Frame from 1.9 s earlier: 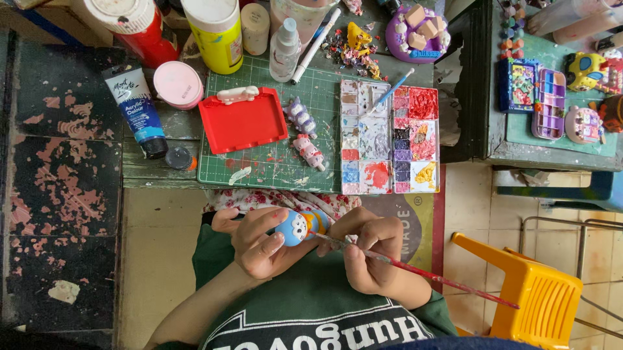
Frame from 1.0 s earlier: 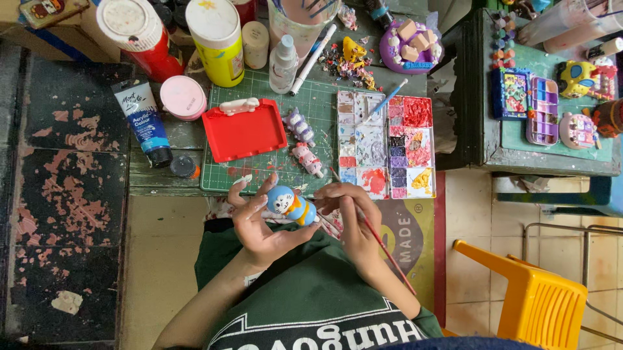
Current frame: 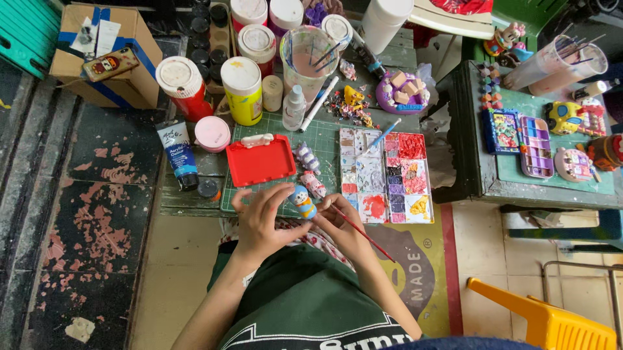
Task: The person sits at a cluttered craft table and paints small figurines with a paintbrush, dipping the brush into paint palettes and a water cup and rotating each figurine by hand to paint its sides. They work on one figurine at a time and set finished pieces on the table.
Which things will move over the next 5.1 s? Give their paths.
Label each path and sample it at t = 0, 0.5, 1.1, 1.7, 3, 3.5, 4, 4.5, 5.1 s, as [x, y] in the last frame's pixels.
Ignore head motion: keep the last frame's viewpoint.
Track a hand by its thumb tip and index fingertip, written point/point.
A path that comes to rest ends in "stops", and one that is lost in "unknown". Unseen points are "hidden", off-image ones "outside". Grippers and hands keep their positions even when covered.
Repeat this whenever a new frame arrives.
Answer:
blue and orange cat figurine: [303, 202] [302, 199] [297, 205] [308, 225] [307, 228] stops
red-handled paintbrush: [362, 233] [359, 234] [374, 232] [386, 253] [391, 263] [389, 265] stops
left hand: [309, 221]/[289, 190] [307, 216]/[289, 185] [308, 218]/[286, 190] [327, 244]/[295, 214] [322, 242]/[294, 219] [319, 242]/[294, 222] [322, 243]/[296, 223] stops
right hand: [315, 217]/[322, 207] [315, 214]/[323, 204] [342, 208]/[332, 203] [340, 240]/[347, 237] [341, 242]/[351, 241] [337, 244]/[347, 241] stops

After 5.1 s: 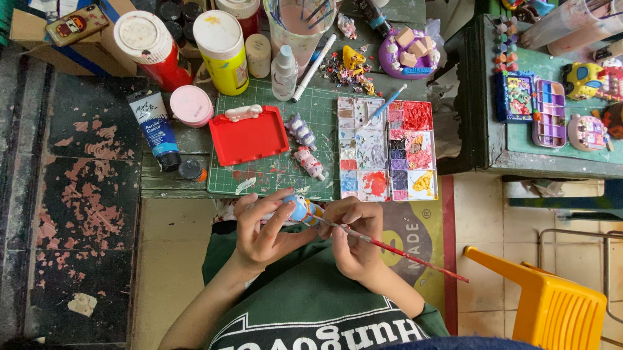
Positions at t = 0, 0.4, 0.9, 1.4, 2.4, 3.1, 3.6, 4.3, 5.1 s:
blue and orange cat figurine: [304, 209] [304, 210] [303, 210] [303, 212] [302, 213] [298, 207] [286, 204] [293, 198] [271, 159]
red-handled paintbrush: [389, 248] [388, 249] [389, 250] [389, 252] [388, 254] [387, 249] [362, 239] [365, 236] [372, 214]
left hand: [318, 223]/[291, 205] [318, 223]/[291, 206] [317, 223]/[291, 206] [316, 223]/[290, 207] [317, 225]/[290, 211] [318, 223]/[284, 201] [308, 230]/[263, 193] [310, 213]/[279, 187] [287, 174]/[253, 147]
right hand: [336, 226]/[349, 218] [336, 224]/[349, 217] [335, 228]/[347, 221] [335, 229]/[348, 221] [334, 231]/[345, 224] [337, 232]/[346, 227] [315, 214]/[316, 205] [316, 209]/[324, 197] [349, 178]/[347, 171]

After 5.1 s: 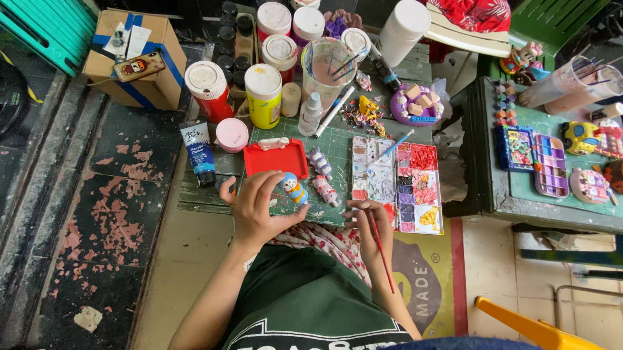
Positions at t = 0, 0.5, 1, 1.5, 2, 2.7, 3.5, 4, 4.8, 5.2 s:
blue and orange cat figurine: [293, 189] [297, 195] [300, 201] [299, 202] [297, 207] [298, 205] [296, 205] [288, 205] [272, 205] [271, 204]
red-handled paintbrush: [381, 248] [417, 242] [423, 228] [419, 230] [415, 229] [414, 230] [433, 199] [368, 50] [314, 61] [314, 61]
left hand: [305, 203]/[279, 176] [310, 208]/[282, 180] [314, 216]/[285, 185] [314, 219]/[286, 186] [313, 224]/[287, 190] [312, 221]/[282, 190] [313, 222]/[285, 187] [302, 218]/[275, 189] [288, 218]/[258, 191] [289, 219]/[259, 192]
right hand: [361, 213]/[359, 206] [386, 216]/[377, 207] [391, 216]/[378, 214] [389, 216]/[391, 212] [387, 218]/[391, 214] [385, 220]/[388, 217] [407, 188]/[399, 186] [351, 53]/[359, 53] [346, 48]/[342, 43] [327, 71]/[333, 58]

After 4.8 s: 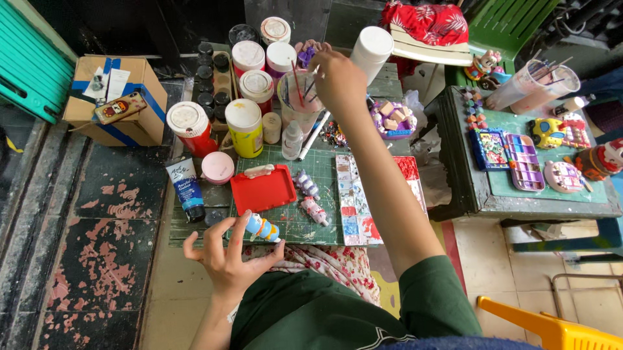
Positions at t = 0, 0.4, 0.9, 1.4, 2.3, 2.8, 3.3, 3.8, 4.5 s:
blue and orange cat figurine: [262, 228] [261, 228] [257, 227] [259, 224] [278, 239] [281, 240] [281, 241] [281, 240] [265, 235]
thin blue-handled paintbrush: hidden [306, 88] [319, 65] [339, 65] [367, 272] [369, 274] [373, 277] [368, 276] [392, 268]
left hand: [279, 240]/[247, 216] [280, 240]/[247, 217] [276, 238]/[242, 216] [277, 236]/[244, 213] [303, 256]/[261, 226] [304, 255]/[265, 228] [303, 255]/[267, 228] [303, 254]/[266, 228] [283, 241]/[247, 225]
right hand: [317, 74]/[313, 69] [302, 95]/[307, 83] [343, 31]/[348, 36] [348, 54]/[363, 53] [353, 265]/[353, 263] [350, 267]/[351, 264] [351, 267]/[353, 265] [348, 267]/[351, 263] [364, 258]/[365, 257]

